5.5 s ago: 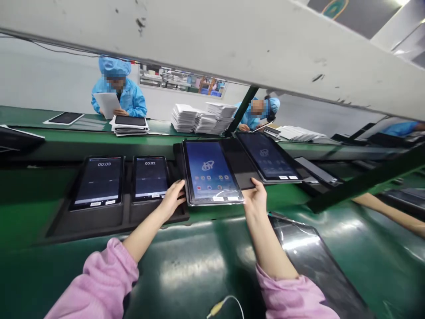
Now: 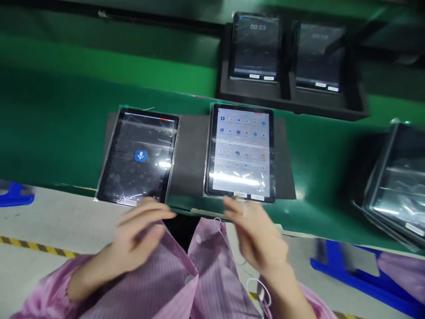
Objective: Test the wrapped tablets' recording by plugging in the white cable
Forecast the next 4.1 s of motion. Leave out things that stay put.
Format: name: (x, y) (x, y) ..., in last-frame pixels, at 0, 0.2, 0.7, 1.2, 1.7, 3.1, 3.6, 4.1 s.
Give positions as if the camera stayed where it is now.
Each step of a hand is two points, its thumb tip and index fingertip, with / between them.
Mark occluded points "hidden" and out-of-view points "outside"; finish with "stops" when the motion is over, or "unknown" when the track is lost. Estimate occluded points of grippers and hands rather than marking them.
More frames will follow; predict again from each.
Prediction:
white earphone cable with yellow plug: (252, 279) (211, 232) (288, 242) (161, 206) (174, 176) (153, 200) (174, 206) (178, 205)
left hand: (155, 221)/(172, 211) (216, 220)/(220, 225) outside (94, 295)/(102, 309) (73, 187)/(79, 179) (130, 190)/(113, 160) (140, 209)/(101, 168) (141, 202)/(100, 169)
right hand: (239, 222)/(221, 215) (217, 251)/(205, 251) (305, 198)/(275, 173) (214, 83)/(216, 92) (190, 117)/(190, 121) (164, 235)/(145, 234) (207, 251)/(195, 251) (209, 233)/(194, 219)

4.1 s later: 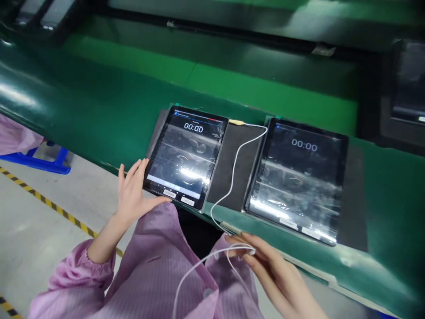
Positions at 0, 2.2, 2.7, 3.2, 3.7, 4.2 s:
white earphone cable with yellow plug: (216, 213) hidden hidden hidden (215, 185) (207, 192)
left hand: (173, 198)/(146, 156) (189, 178)/(171, 133) (192, 184)/(170, 136) (182, 176)/(168, 136) (198, 238)/(207, 243) (160, 187)/(153, 162)

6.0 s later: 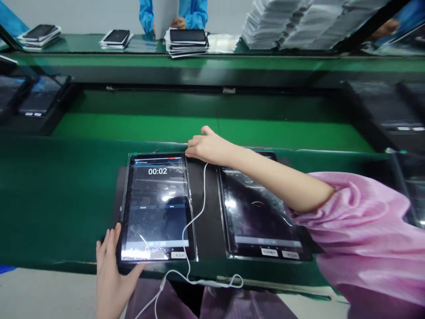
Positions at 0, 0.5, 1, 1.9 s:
white earphone cable with yellow plug: (185, 232) (213, 214) (221, 200) (228, 200)
left hand: (141, 251)/(112, 226) (139, 230)/(109, 205) (226, 201)/(210, 167) (226, 184)/(217, 161)
right hand: (187, 151)/(193, 157) (292, 103)/(277, 102) (290, 142)/(289, 146) (295, 151)/(280, 148)

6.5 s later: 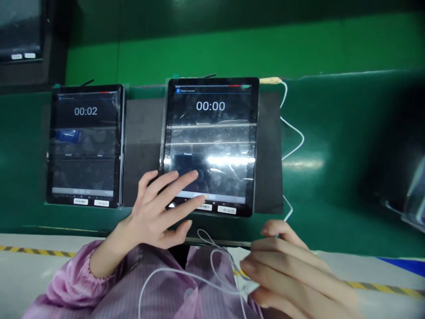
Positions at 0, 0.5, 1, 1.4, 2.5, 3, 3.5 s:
flat black tray with two large wrapped tablets: (149, 152) (149, 152) (143, 164) (149, 161) (201, 17) (221, 3) (221, 3)
black foam tray with two small wrapped tablets: (28, 43) (28, 43) (28, 43) (28, 43) (28, 43) outside outside
white earphone cable with yellow plug: (288, 204) (255, 232) (283, 215) (288, 148) hidden hidden (267, 276)
left hand: (185, 219)/(203, 202) (181, 257)/(185, 254) (91, 207)/(35, 191) (93, 199)/(53, 181) (166, 95)/(136, 67) (75, 105)/(61, 96) (46, 97)/(47, 102)
right hand: (246, 286)/(233, 267) (255, 199)/(236, 192) (253, 89)/(244, 89) (254, 96)/(244, 97) unknown

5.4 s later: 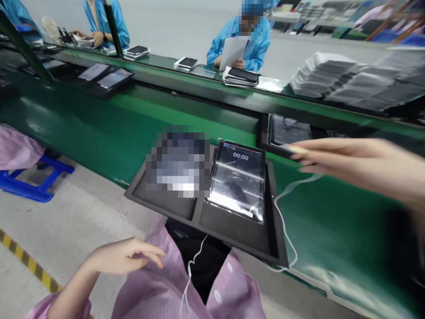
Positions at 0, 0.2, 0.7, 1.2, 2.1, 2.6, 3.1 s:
white earphone cable with yellow plug: (282, 226) (273, 203) (263, 195) (260, 185) (247, 176) (283, 204) (297, 229)
left hand: (151, 263)/(171, 258) (152, 210)/(162, 212) (166, 141)/(167, 135) (168, 143)/(167, 135) (167, 144)/(172, 134) (176, 155)/(176, 142) (194, 185)/(179, 155)
right hand: (286, 151)/(278, 147) (225, 144)/(221, 144) (216, 139)/(212, 141) (218, 136)/(212, 139) (215, 138)/(212, 144) (257, 163)/(236, 157) (278, 299)/(264, 305)

